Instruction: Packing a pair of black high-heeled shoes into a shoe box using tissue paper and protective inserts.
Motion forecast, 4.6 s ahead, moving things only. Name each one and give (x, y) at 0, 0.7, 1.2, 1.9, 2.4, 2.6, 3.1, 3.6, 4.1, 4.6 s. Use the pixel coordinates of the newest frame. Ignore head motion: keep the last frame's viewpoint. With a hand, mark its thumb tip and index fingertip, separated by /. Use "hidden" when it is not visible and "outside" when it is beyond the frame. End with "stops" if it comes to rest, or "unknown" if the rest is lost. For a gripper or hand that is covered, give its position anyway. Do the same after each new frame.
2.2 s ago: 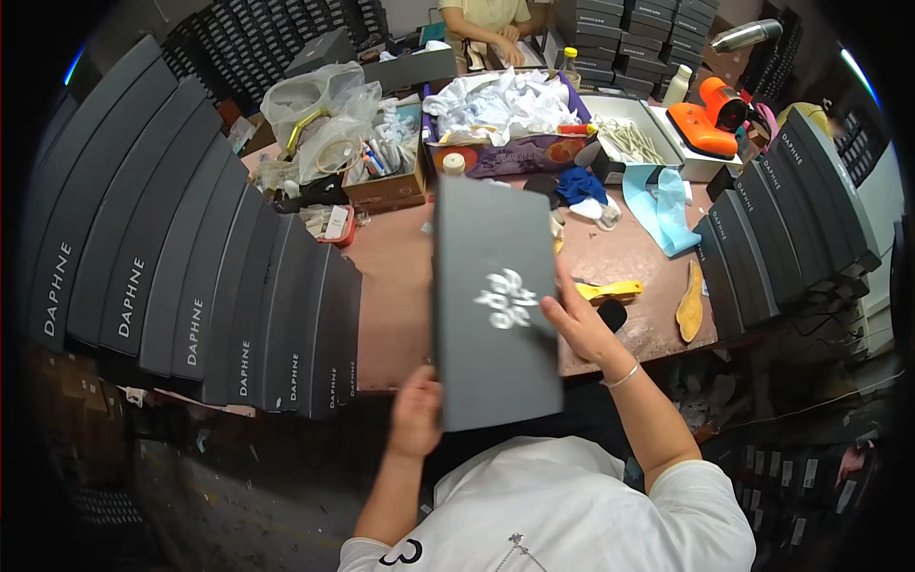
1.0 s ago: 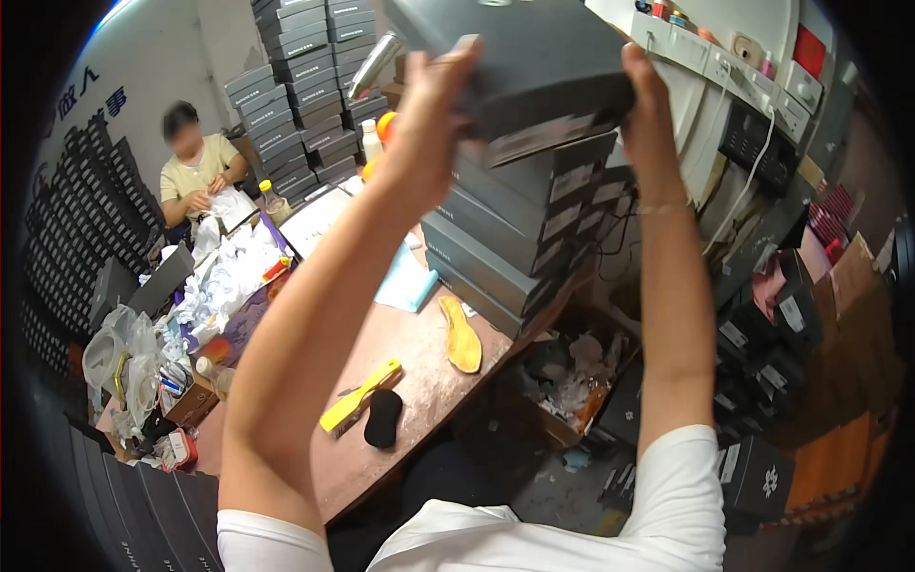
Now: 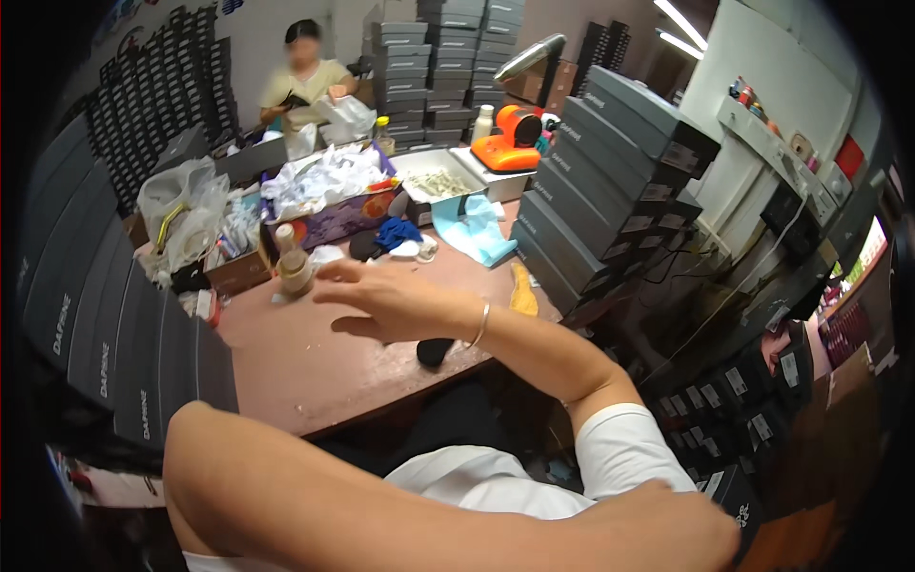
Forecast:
dark gray shoe box: (646, 119) (659, 133) (658, 123) stops
dark gray shoe box base: hidden (681, 135) hidden hidden (345, 392) (347, 385) (360, 355) stops
gray shoe box lid with white interior: hidden (704, 97) hidden hidden (342, 387) (345, 382) (359, 350) (272, 405) (279, 388) (279, 388)
pink paper slip: hidden hidden hidden hidden hidden hidden hidden (253, 400) (270, 391) (270, 393)
left hand: outside (455, 397)/(458, 365) (383, 427)/(380, 394) (323, 429)/(307, 390) (297, 398)/(306, 396) (307, 405)/(317, 399) (328, 372)/(322, 363) (250, 416)/(229, 390) (313, 428)/(296, 415) (283, 397)/(275, 392)
right hand: (340, 330)/(318, 300) (709, 174)/(726, 157) (429, 236)/(413, 208) unknown

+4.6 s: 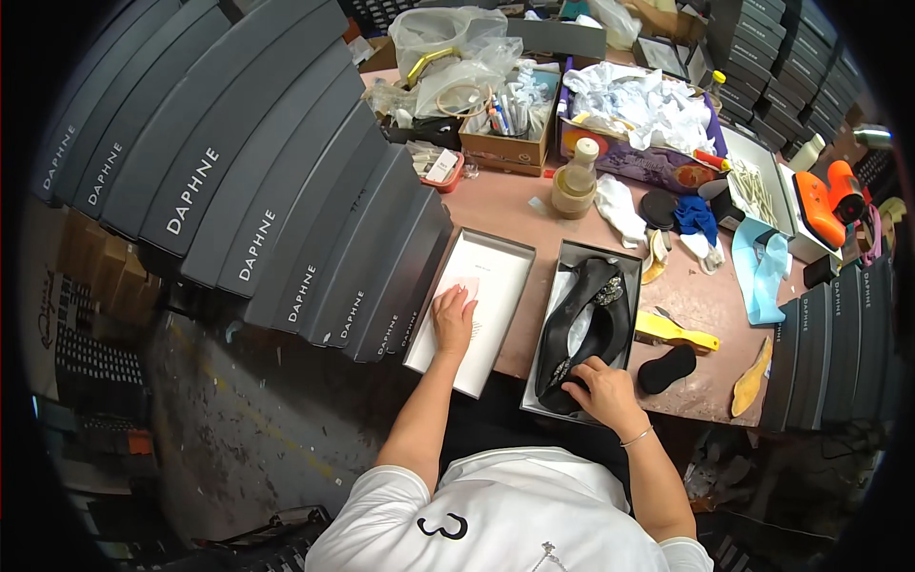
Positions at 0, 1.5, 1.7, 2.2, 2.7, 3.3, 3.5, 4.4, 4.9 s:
pink paper slip: (460, 293) (729, 472) (724, 475) hidden hidden hidden hidden hidden hidden
black high-heeled shoe: (608, 317) (608, 317) (616, 320) (568, 303) (527, 378) (539, 371) (526, 330) (521, 413) (519, 412)
black oval sponge: (666, 369) (666, 369) (666, 369) (666, 369) (666, 369) (661, 368) (658, 389) (549, 340) (560, 326)
left hand: (472, 302)/(466, 292) (631, 449)/(648, 436) (605, 360)/(610, 333) (563, 312)/(568, 293) (491, 325)/(554, 339) (517, 315)/(584, 323) (510, 273)/(571, 282) (514, 347)/(558, 359) (500, 360)/(551, 366)
right hand: (567, 387)/(577, 375) (718, 468)/(717, 468) (726, 480)/(725, 480) (684, 410)/(681, 398) (538, 396)/(527, 389) (667, 387)/(657, 366) (660, 405)/(655, 384) (541, 371)/(549, 369) (530, 384)/(532, 377)

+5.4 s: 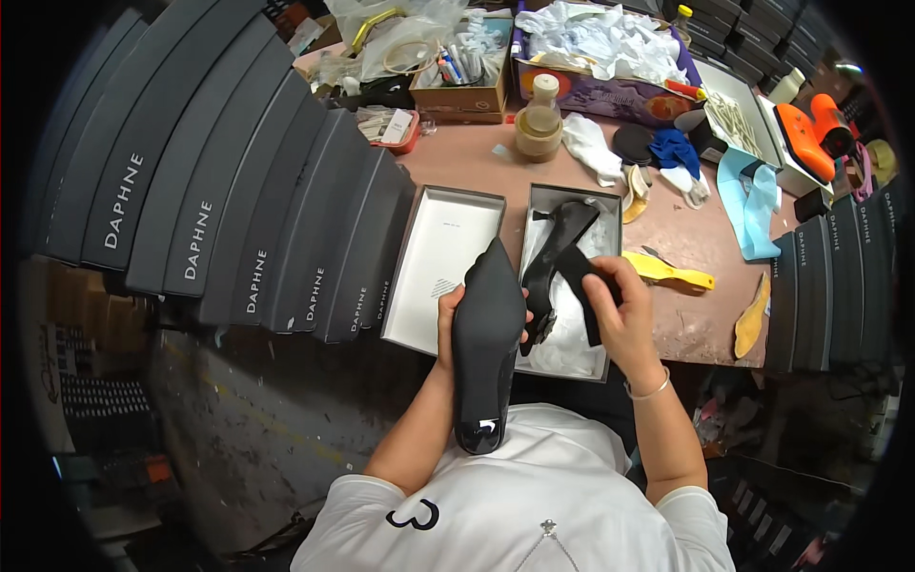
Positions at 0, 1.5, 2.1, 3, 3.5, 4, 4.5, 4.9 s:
black high-heeled shoe: (486, 343) (440, 270) stops
black oval sponge: (588, 290) (707, 218) stops
yellow binder clip: hidden hidden hidden hidden (565, 532) (608, 468) (620, 464) (624, 472)
yellow binder clip: hidden hidden hidden hidden hidden (664, 547) (681, 535) (689, 531)
left hand: (457, 281)/(515, 282) (429, 205)/(404, 181) (519, 409)/(520, 391) (560, 448)/(571, 440) (493, 400)/(507, 399) (536, 422)/(567, 384) (627, 441)/(630, 418) (625, 449)/(632, 420)
right hand: (578, 287)/(583, 270) (662, 451)/(657, 457) (538, 513)/(518, 511) (564, 514)/(533, 498) (592, 511)/(552, 494) (676, 471)/(620, 468) (683, 476)/(629, 465) (685, 475)/(629, 466)

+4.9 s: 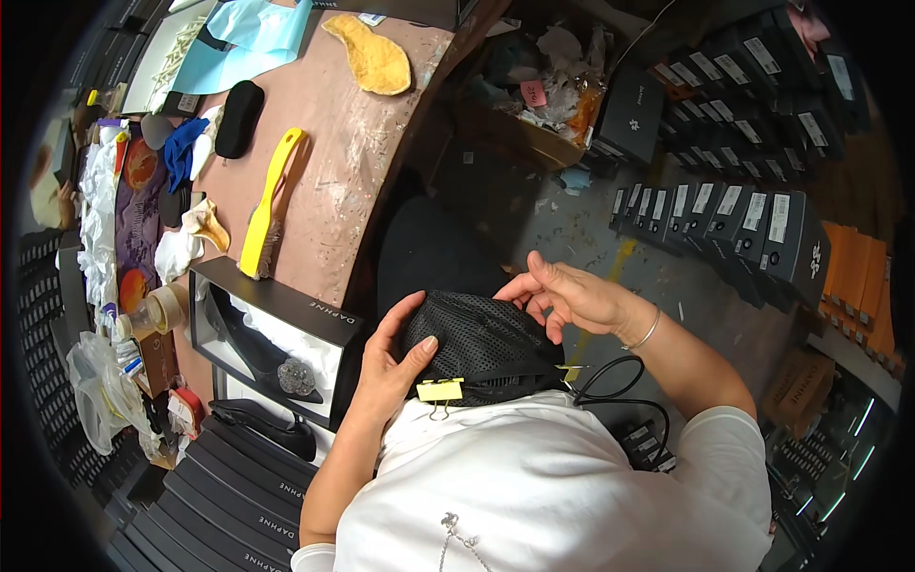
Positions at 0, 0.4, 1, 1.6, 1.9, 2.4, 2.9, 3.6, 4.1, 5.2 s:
yellow binder clip: (440, 390) (446, 355) (455, 340) (460, 335) (462, 327) (446, 320) (384, 242) (333, 129) stops
yellow binder clip: (572, 375) (567, 363) (561, 382) (570, 362) (581, 362) (284, 177) stops
black power bank with white cable: hidden hidden hidden hidden hidden hidden hidden (491, 344) (491, 344) (477, 326)
left hand: (441, 340)/(425, 296) (440, 375)/(422, 314) (457, 416)/(443, 409) (450, 385)/(432, 357) (428, 358)/(423, 349) (412, 352)/(404, 335) (410, 356)/(401, 339) (443, 446)/(435, 441) (454, 478)/(443, 475) (436, 354)/(425, 316)
right hand: (533, 249)/(496, 308) (555, 325)/(573, 314) (544, 388)/(529, 302) (568, 383)/(590, 345) (596, 360)/(601, 332) (341, 222)/(328, 161) (378, 261)/(373, 234) (513, 350)/(467, 317) (499, 351)/(458, 278) (540, 339)/(501, 317)

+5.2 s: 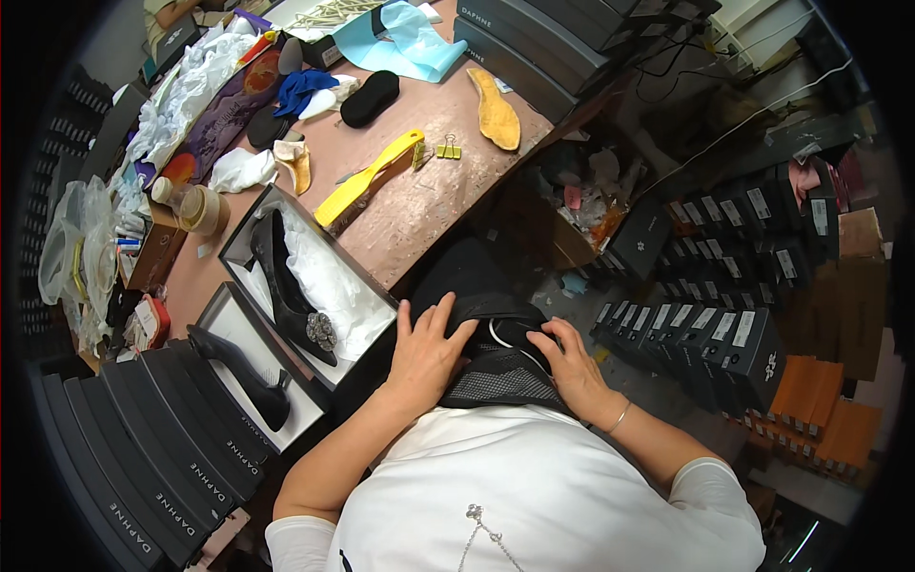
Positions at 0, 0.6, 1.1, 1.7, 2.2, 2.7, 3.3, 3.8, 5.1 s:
black power bank with white cable: (515, 336) (521, 344) (521, 344) (510, 349) (509, 348) (496, 357) (506, 312) (499, 311) (519, 343)
left hand: (461, 358)/(472, 317) (462, 337)/(467, 333) (467, 326)/(474, 288) (473, 320)/(477, 320) (483, 371)/(471, 312) (472, 370)/(470, 297) (497, 411)/(496, 391) (492, 398)/(490, 385) (469, 329)/(475, 316)
right hand: (549, 370)/(534, 336) (545, 379)/(553, 334) (535, 377)/(560, 299) (534, 381)/(543, 326) (531, 380)/(536, 331) (515, 376)/(507, 345) (526, 327)/(515, 296) (517, 326)/(506, 300) (543, 341)/(533, 321)

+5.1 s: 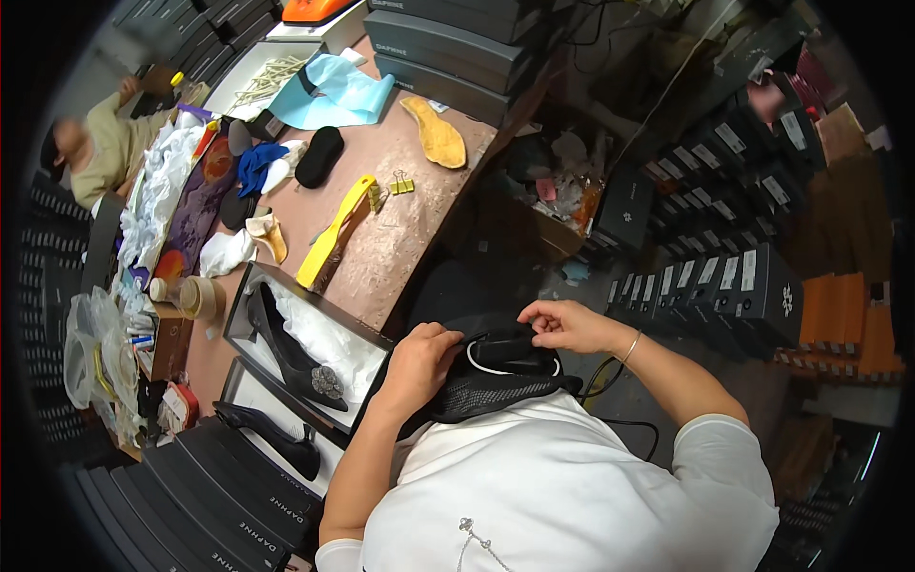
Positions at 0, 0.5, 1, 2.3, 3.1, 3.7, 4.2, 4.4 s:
yellow binder clip: (400, 186) (400, 186) (400, 186) (400, 186) (477, 297) (489, 334) stops
black power bank with white cable: (510, 352) (499, 336) (508, 341) hidden hidden hidden hidden hidden
left hand: (457, 350)/(460, 337) (481, 342)/(481, 331) (486, 387)/(480, 354) (484, 358)/(478, 342) (474, 348)/(465, 330) (475, 342)/(475, 332) (498, 355)/(504, 320) (504, 360)/(501, 327)
right hand: (535, 343)/(522, 326) (501, 347)/(497, 311) (510, 344)/(501, 314) (501, 308)/(496, 291) (496, 301)/(479, 274) (498, 351)/(492, 323) (397, 208)/(396, 188) (397, 204)/(400, 198)

